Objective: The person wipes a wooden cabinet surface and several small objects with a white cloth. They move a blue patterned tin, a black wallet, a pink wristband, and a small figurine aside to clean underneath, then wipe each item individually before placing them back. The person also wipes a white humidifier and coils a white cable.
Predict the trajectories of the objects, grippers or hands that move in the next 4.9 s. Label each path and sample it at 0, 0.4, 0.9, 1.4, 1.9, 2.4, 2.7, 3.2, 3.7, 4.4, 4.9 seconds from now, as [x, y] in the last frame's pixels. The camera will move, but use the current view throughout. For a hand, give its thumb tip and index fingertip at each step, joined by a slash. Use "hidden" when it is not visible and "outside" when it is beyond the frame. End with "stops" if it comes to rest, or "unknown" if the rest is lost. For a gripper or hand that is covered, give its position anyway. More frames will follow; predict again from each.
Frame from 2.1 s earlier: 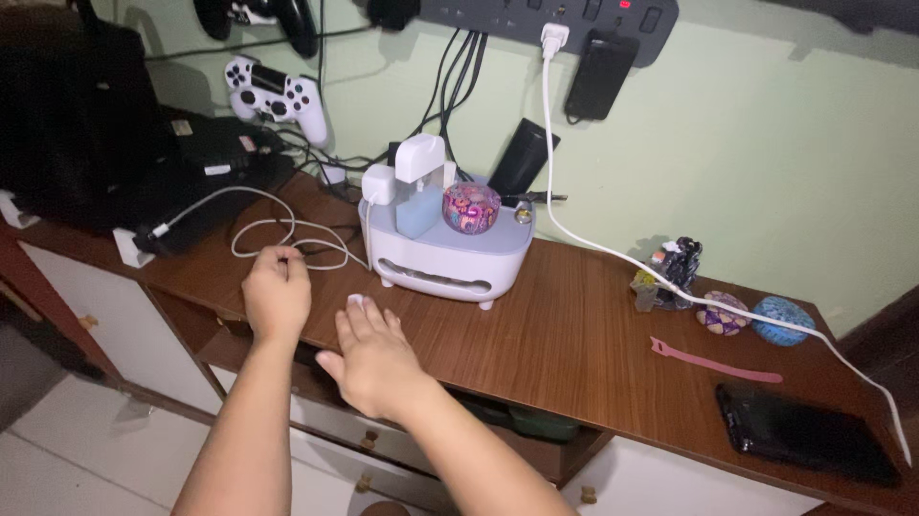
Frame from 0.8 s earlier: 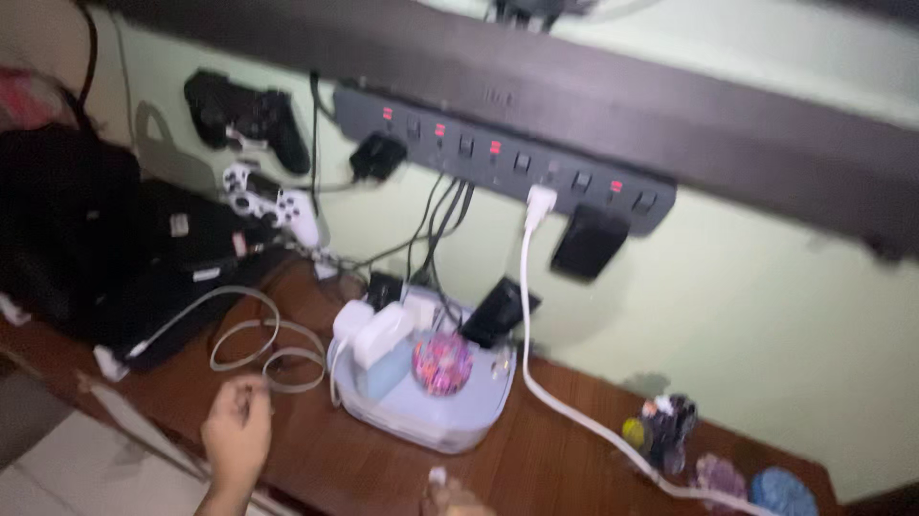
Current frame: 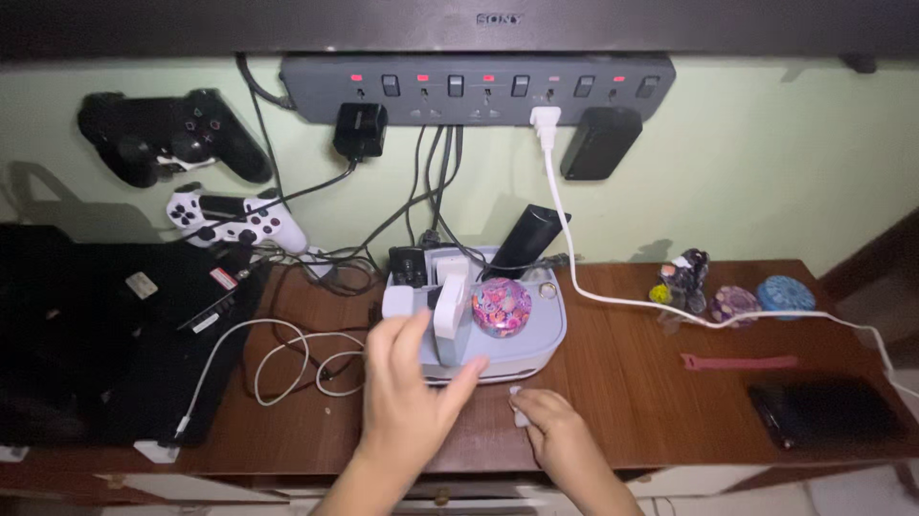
white wiping cloth: [518, 409] [523, 412] [526, 406] [587, 407] [676, 412] [469, 397] [496, 408] [443, 409] [509, 383] [472, 423] [502, 442]
white and blue spray bottle: [451, 318] [398, 349] [419, 482] [495, 495] [512, 485] [327, 439] [252, 417] [258, 410] [256, 410] [252, 453] [252, 453]
white charger with cable: [398, 302] [398, 302] [398, 302] [398, 302] [398, 302] [398, 302] [398, 302] [398, 302] [398, 302] [398, 302] [377, 307]
left hand: [476, 367]/[417, 316] [400, 360]/[341, 321] [457, 512]/[415, 463] outside/[500, 476] outside/[519, 464] [377, 445]/[291, 427] [302, 411]/[211, 419] [300, 408]/[223, 401] [301, 408]/[209, 410] [419, 352]/[368, 314] [384, 332]/[356, 297]
right hand: [525, 422]/[513, 399] [534, 424]/[522, 404] [537, 422]/[527, 402] [591, 422]/[586, 403] [672, 425]/[675, 404] [460, 447]/[453, 414] [526, 451]/[491, 430] [445, 461]/[430, 425] [532, 425]/[508, 392] [495, 456]/[465, 431] [494, 453]/[488, 419]

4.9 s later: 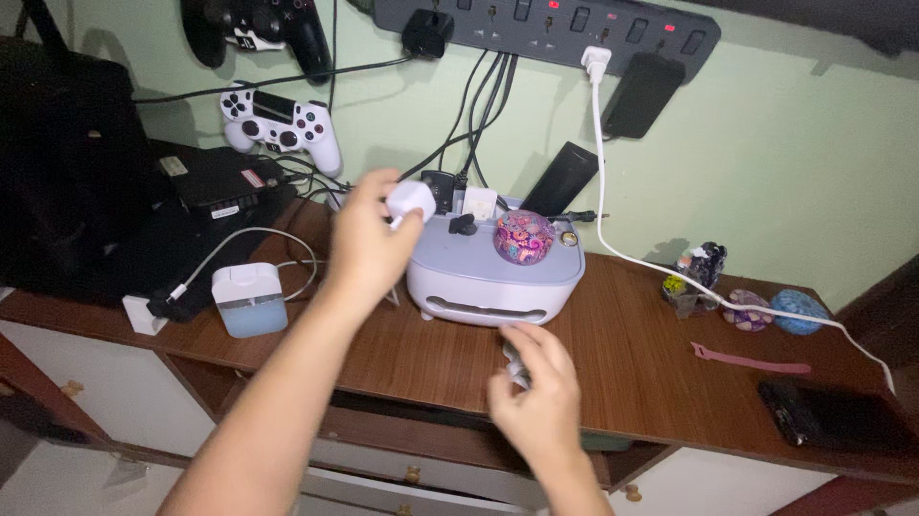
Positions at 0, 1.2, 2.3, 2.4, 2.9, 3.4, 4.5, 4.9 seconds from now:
white wiping cloth: [514, 365] hidden [542, 382] stops
white charger with cable: [411, 202] [379, 291] [483, 280] [499, 299] [402, 343] [96, 360] [378, 474] [415, 294]
black cable with red tie: [356, 281] [356, 281] [356, 281] [356, 281] [356, 281] [356, 281] [416, 406] [445, 466]
left hand: [416, 213]/[396, 174] [376, 303]/[395, 254] [495, 324]/[480, 300] [505, 353]/[467, 340] [369, 234]/[442, 169] [177, 173]/[237, 37] [394, 437]/[445, 284] [451, 336]/[448, 276]
right hand: [506, 368]/[508, 322] [381, 148]/[372, 137] [532, 319]/[501, 286] [541, 297]/[527, 269] [512, 338]/[498, 336] [481, 211]/[480, 217] [467, 365]/[455, 354] [480, 351]/[473, 338]

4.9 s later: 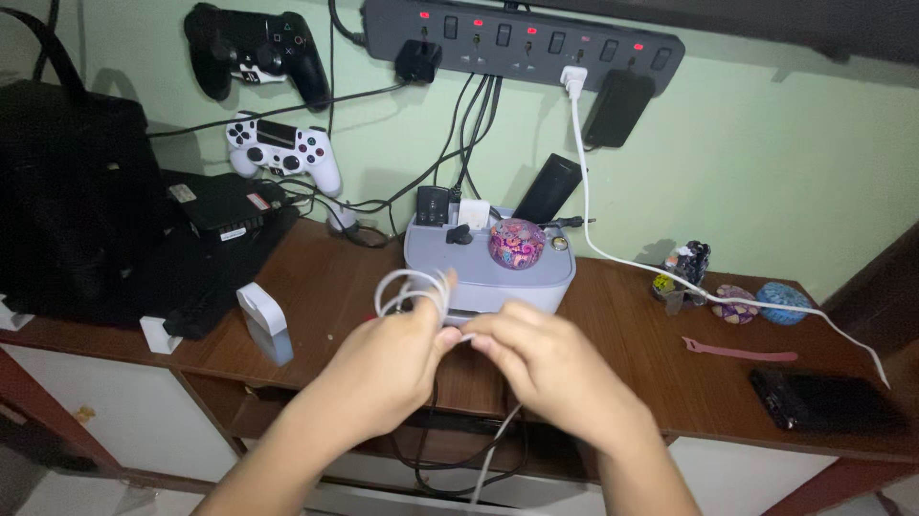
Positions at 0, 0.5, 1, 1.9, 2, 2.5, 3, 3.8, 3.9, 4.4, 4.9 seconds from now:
white charger with cable: [416, 298] [380, 376] [451, 322] [480, 385] [482, 385] [466, 377] [443, 385] [463, 425] [444, 451] outside outside
black cable with red tie: [452, 462] [442, 466] [486, 466] hidden hidden hidden hidden outside stops
left hand: [452, 333]/[446, 279] [393, 280]/[436, 224] [461, 339]/[483, 285] [525, 451]/[518, 395] [522, 444]/[514, 407] [484, 377]/[500, 365] [448, 342]/[444, 319] [396, 422]/[410, 393] [380, 460]/[396, 435] outside outside
right hand: [478, 344]/[472, 334] [449, 317]/[430, 293] [513, 315]/[508, 302] [491, 421]/[497, 380] [491, 418]/[497, 365] [497, 369]/[494, 334] [473, 393]/[477, 330] [480, 462]/[491, 403] [462, 481]/[471, 433] outside/[336, 510] outside

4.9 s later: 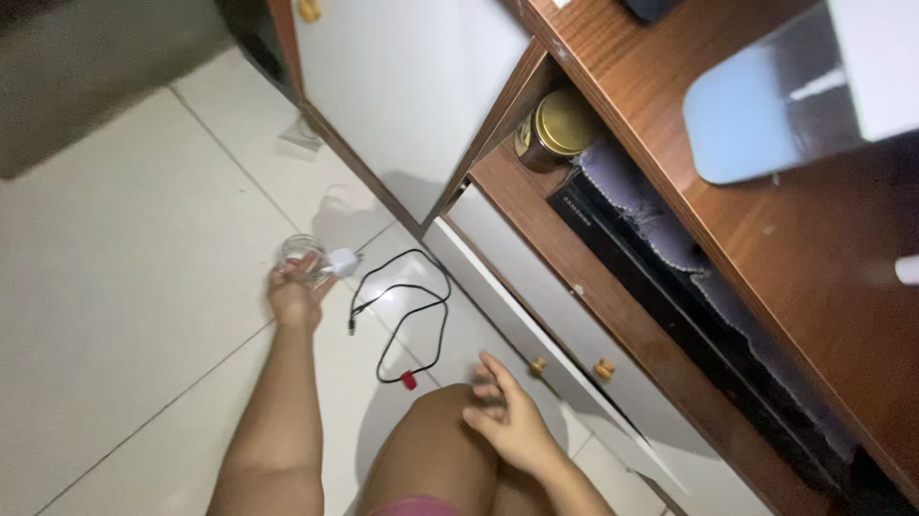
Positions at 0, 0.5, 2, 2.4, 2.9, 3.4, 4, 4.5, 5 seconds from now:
white charger with cable: [326, 261] [319, 236] hidden hidden hidden hidden hidden hidden hidden
left hand: [292, 261]/[293, 261] [298, 239]/[291, 236] unknown
right hand: [466, 414]/[483, 355] [477, 391]/[489, 345] outside outside outside unknown

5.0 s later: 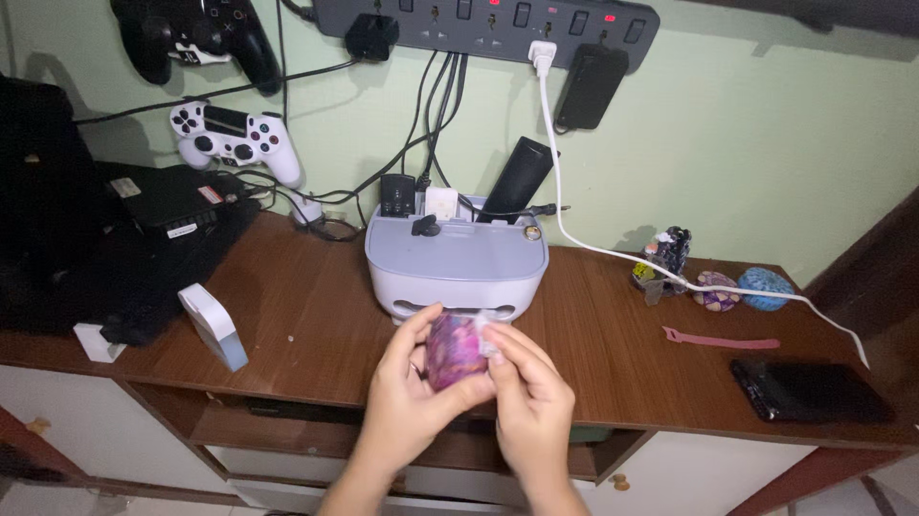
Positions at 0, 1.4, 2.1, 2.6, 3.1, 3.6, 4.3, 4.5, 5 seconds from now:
white wiping cloth: [487, 335] [439, 338] [535, 380] [593, 406] [696, 405] [671, 378] [547, 243] [510, 234] [500, 246]
pink patterned round tin: [457, 353] [441, 382] [467, 401] [549, 365] [628, 297] stops
small black clip: [425, 226] [425, 226] [425, 226] [425, 226] [425, 226] [425, 226] [425, 226] [425, 222] [440, 328]
left hand: [482, 383]/[445, 311] [446, 432]/[408, 318] [506, 434]/[441, 362] [581, 394]/[532, 326] [650, 328]/[610, 259] [650, 343]/[616, 269] [425, 215]/[415, 203] [438, 231]/[425, 213] [424, 326]/[428, 305]
right hand: [498, 358]/[490, 336] [461, 342]/[443, 339] [489, 400]/[462, 389] [614, 400]/[595, 375] [722, 411]/[712, 384] [697, 387]/[686, 360] [563, 259]/[554, 241] [529, 241]/[512, 228] [517, 253]/[503, 242]

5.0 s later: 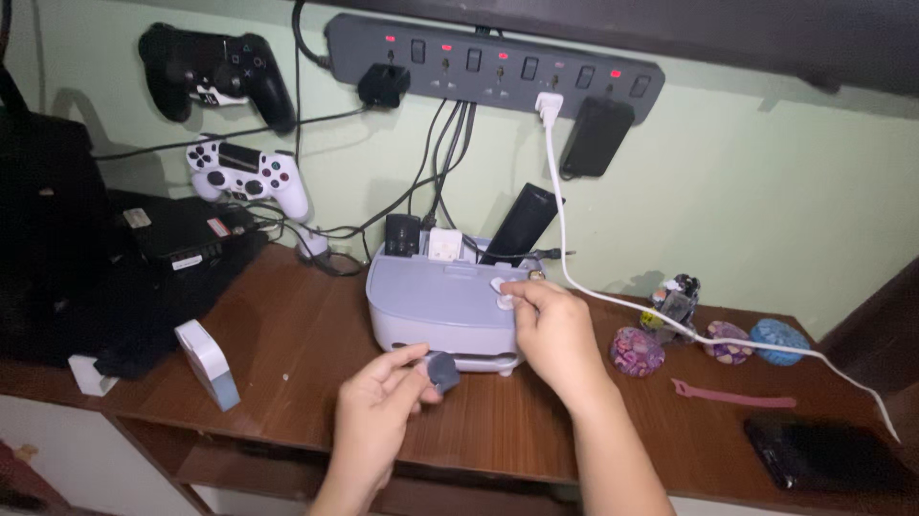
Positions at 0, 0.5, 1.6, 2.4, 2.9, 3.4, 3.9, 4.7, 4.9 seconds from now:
white wiping cloth: [503, 292] [505, 292] [631, 353] [528, 257] [476, 273] [484, 267] [410, 269] [388, 268] [373, 279]
small black clip: [441, 371] hidden hidden hidden [448, 401] stops
gold ring: [537, 275] [537, 275] [562, 361] [531, 431] [531, 431] [531, 431] hidden hidden hidden
left hand: [423, 372]/[429, 349] [448, 417]/[456, 393] [540, 383]/[557, 374] [481, 377]/[474, 367] [419, 329]/[377, 275] [413, 330]/[372, 272] [409, 334]/[368, 274] stops
right hand: [520, 300]/[506, 289] [523, 303]/[508, 291] [649, 351]/[643, 329] [547, 270]/[536, 259] [485, 269]/[482, 253] [482, 270]/[487, 247] [414, 269]/[415, 254] [399, 274]/[386, 251] [382, 276]/[368, 265]

